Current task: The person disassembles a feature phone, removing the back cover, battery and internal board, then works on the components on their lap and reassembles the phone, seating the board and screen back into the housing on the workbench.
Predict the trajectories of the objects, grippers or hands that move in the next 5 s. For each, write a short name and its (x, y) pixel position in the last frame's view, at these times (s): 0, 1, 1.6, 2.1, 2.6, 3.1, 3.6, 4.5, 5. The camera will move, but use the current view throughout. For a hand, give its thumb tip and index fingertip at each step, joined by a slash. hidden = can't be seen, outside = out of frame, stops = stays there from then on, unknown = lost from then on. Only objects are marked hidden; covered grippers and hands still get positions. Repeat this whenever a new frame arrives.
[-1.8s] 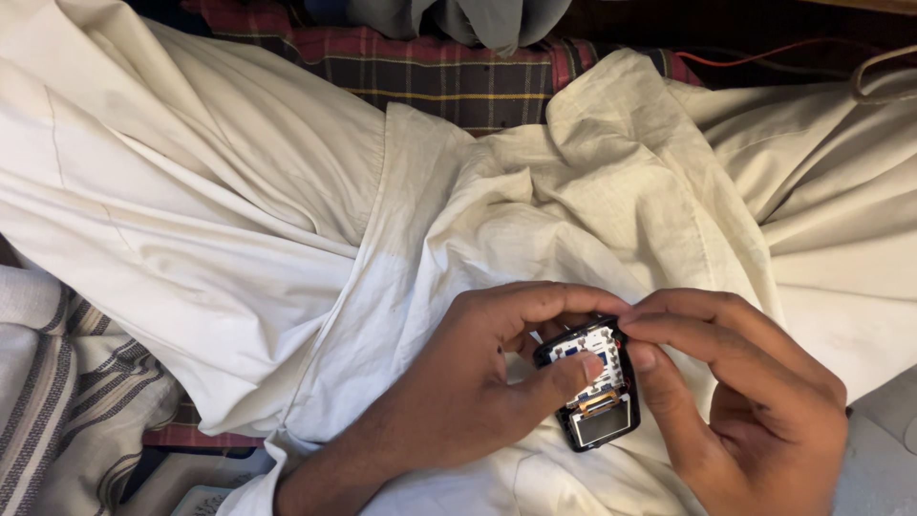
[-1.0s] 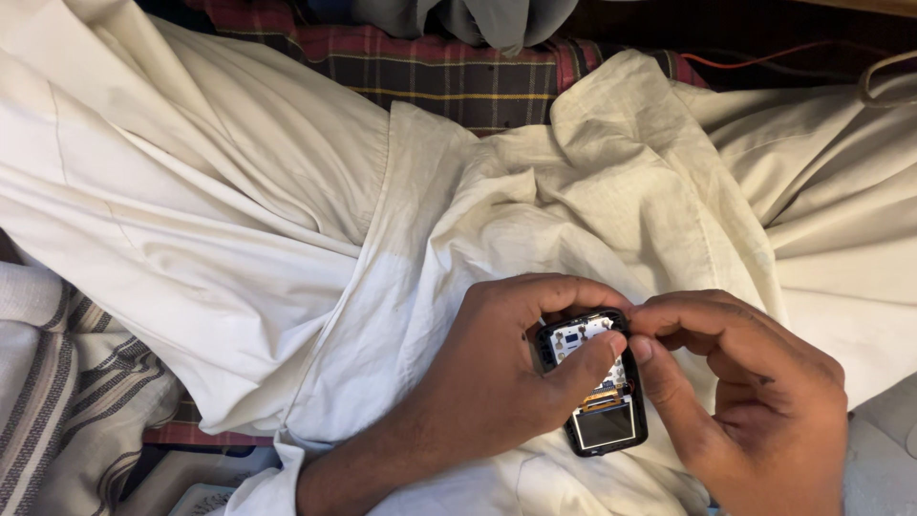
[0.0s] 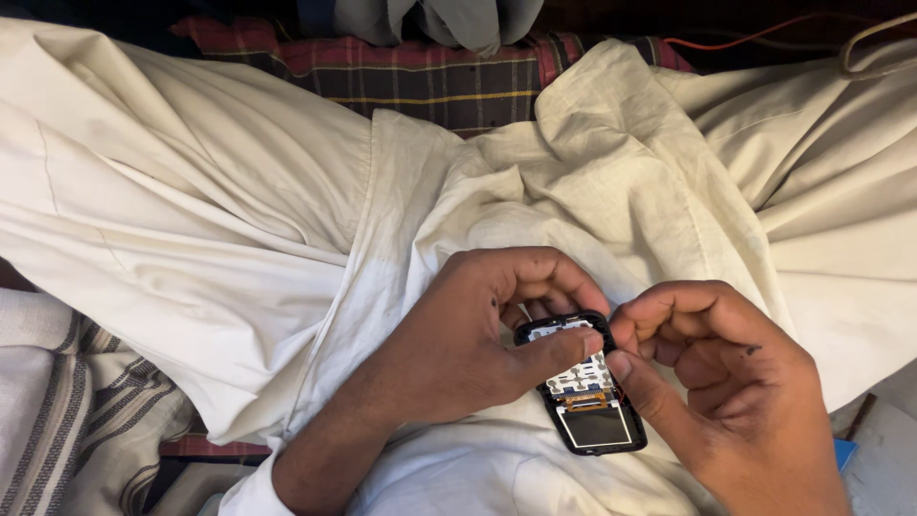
black feature phone with exposed keypad board and screen: (583, 384) (585, 372) (595, 373) (616, 391) (614, 384) (611, 388) (611, 394) (641, 341) hidden
left hand: (599, 352)/(604, 319) (592, 321)/(615, 294) (614, 322)/(634, 295) (633, 366)/(662, 343) (649, 353)/(670, 321) (644, 356)/(656, 337) (644, 362)/(653, 343) (629, 272)/(633, 300) unknown
right hand: (619, 369)/(631, 311) (618, 346)/(626, 306) (642, 349)/(643, 331) (677, 380)/(695, 363) (675, 363)/(676, 340) (671, 357)/(675, 327) (674, 365)/(678, 332) (663, 327)/(658, 272) unknown

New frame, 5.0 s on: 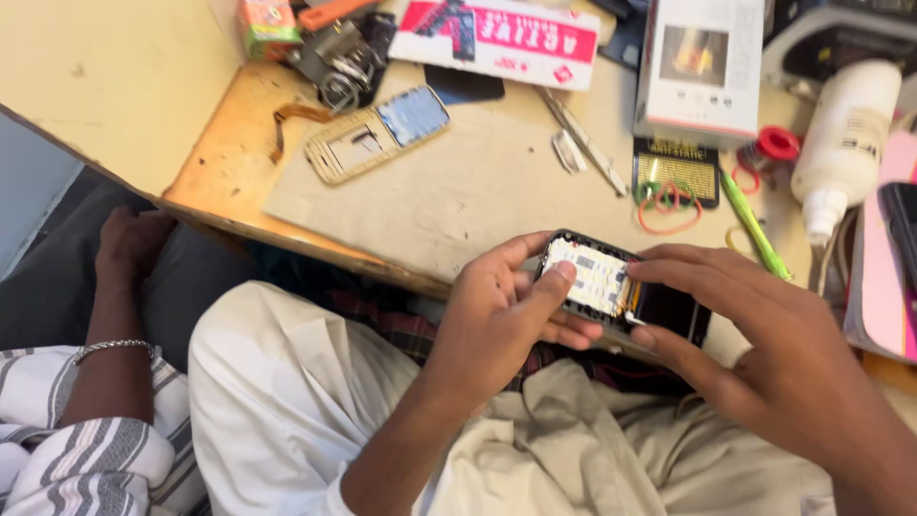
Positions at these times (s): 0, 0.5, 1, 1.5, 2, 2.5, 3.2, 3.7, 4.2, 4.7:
black feature phone with exposed keypad board and screen: (625, 291) (585, 249) stops
left hand: (569, 265)/(583, 245) (548, 270)/(514, 212) (553, 286)/(564, 249) (533, 265)/(559, 214) (509, 266)/(525, 258) (515, 264)/(531, 238) (544, 282)/(554, 246) (548, 297)/(560, 261) (532, 279)/(526, 204) (536, 278)/(527, 212)
right hand: (641, 343)/(642, 268) (631, 298)/(629, 243) (639, 306)/(588, 251) (601, 278)/(592, 249) (595, 279)/(583, 250) (578, 288)/(583, 255) (616, 315)/(617, 256) (612, 314)/(610, 252) (576, 307)/(597, 237) (569, 303)/(593, 236)

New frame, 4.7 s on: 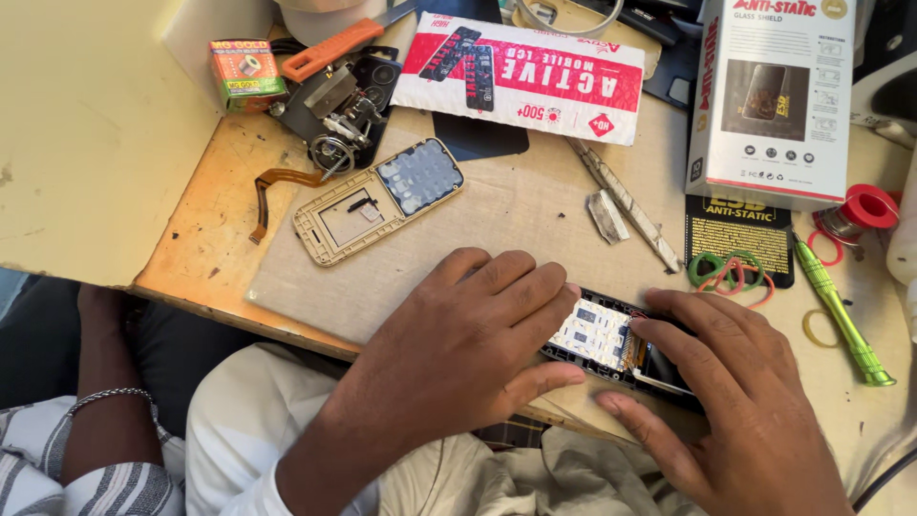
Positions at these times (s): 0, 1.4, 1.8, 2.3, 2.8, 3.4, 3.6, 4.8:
black feature phone with exposed keypad board and screen: (629, 343) (627, 348) (627, 347) (634, 345) (631, 351) (620, 355) (625, 352) (607, 343)
right hand: (613, 402)/(644, 324) (587, 300)/(598, 283) (600, 301)/(600, 278) (603, 281)/(606, 281) (594, 285)/(607, 283) (602, 292)/(619, 286) (631, 290)/(620, 269) (603, 341)/(586, 298)

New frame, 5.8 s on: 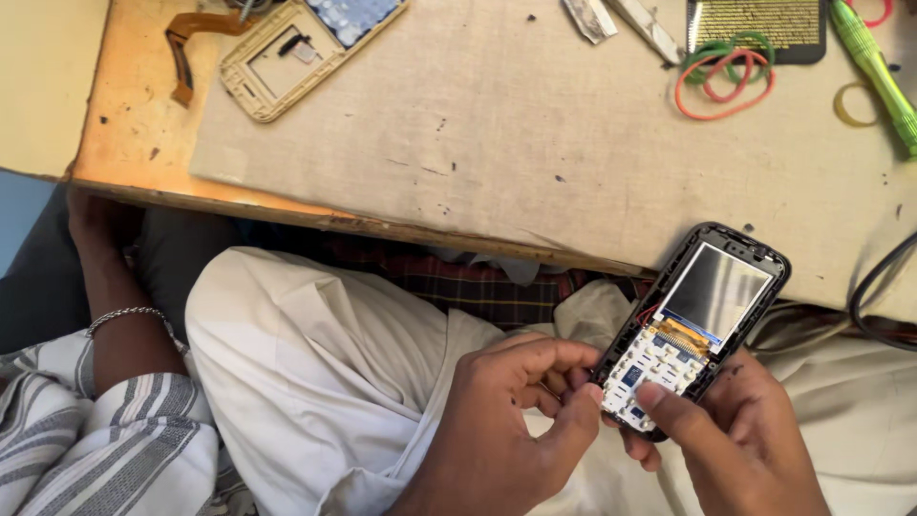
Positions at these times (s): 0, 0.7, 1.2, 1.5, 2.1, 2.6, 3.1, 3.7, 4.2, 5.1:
black feature phone with exposed keypad board and screen: (688, 331) (700, 344) (709, 357) (703, 361) (748, 415) (761, 439) (757, 428) (751, 416) (740, 408) (738, 389)
left hand: (598, 397)/(599, 365) (624, 409)/(615, 396) (629, 430)/(638, 419) (639, 433)/(634, 426) (634, 469)/(638, 453) (638, 467)/(633, 455) (640, 469)/(633, 460) (631, 466)/(640, 443) (629, 462)/(627, 448) (631, 452)/(632, 437)
right hand: (653, 398)/(648, 352) (658, 413)/(661, 354) (689, 440)/(678, 363) (682, 444)/(671, 364) (697, 486)/(703, 403) (689, 483)/(709, 402) (684, 488)/(706, 411) (689, 489)/(708, 413) (687, 479)/(705, 407) (683, 466)/(697, 381)

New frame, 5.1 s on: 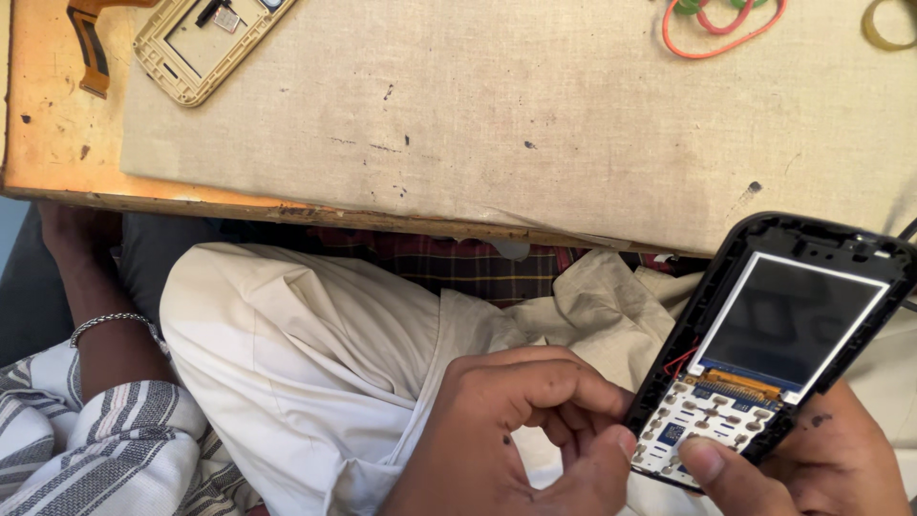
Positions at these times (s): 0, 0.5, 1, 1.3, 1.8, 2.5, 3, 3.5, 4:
black feature phone with exposed keypad board and screen: (751, 364) (751, 352) (745, 354) (742, 353) (697, 307) (573, 85) (557, 59) (545, 53) (518, 62)
left hand: (627, 445)/(629, 426) (610, 443)/(621, 413) (623, 436)/(613, 421) (627, 438)/(616, 429) (619, 416)/(625, 380) (625, 185)/(614, 166) (504, 124)/outside (520, 122)/outside (275, 84)/outside
right hand: (693, 444)/(708, 353) (693, 432)/(711, 329) (683, 432)/(703, 335) (682, 427)/(707, 325) (681, 390)/(661, 305) (646, 93)/(622, 58) (650, 181)/(655, 138) (619, 4)/outside outside

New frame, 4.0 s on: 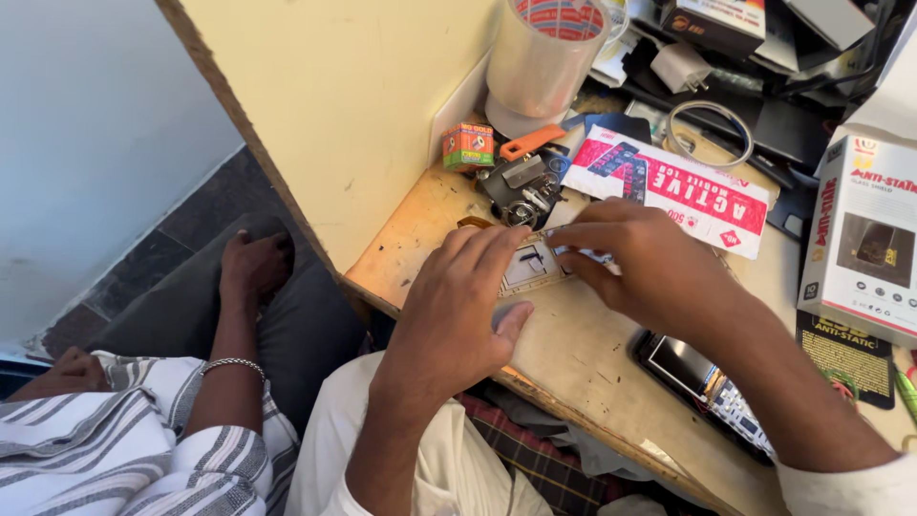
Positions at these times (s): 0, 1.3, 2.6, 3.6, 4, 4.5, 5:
black feature phone with exposed keypad board and screen: (712, 394) (716, 395) (733, 402) (732, 405) (731, 405) (731, 403) (741, 404)
small thin black phone part: (529, 258) (798, 468) outside outside outside stops
left hand: (527, 310)/(519, 227) (673, 433)/(711, 343) (716, 458)/(700, 353) (710, 463)/(702, 360) (713, 461)/(701, 364) (705, 452)/(708, 357) (702, 444)/(727, 376)
right hand: (574, 268)/(559, 245) (809, 492)/(813, 473) outside outside outside outside outside

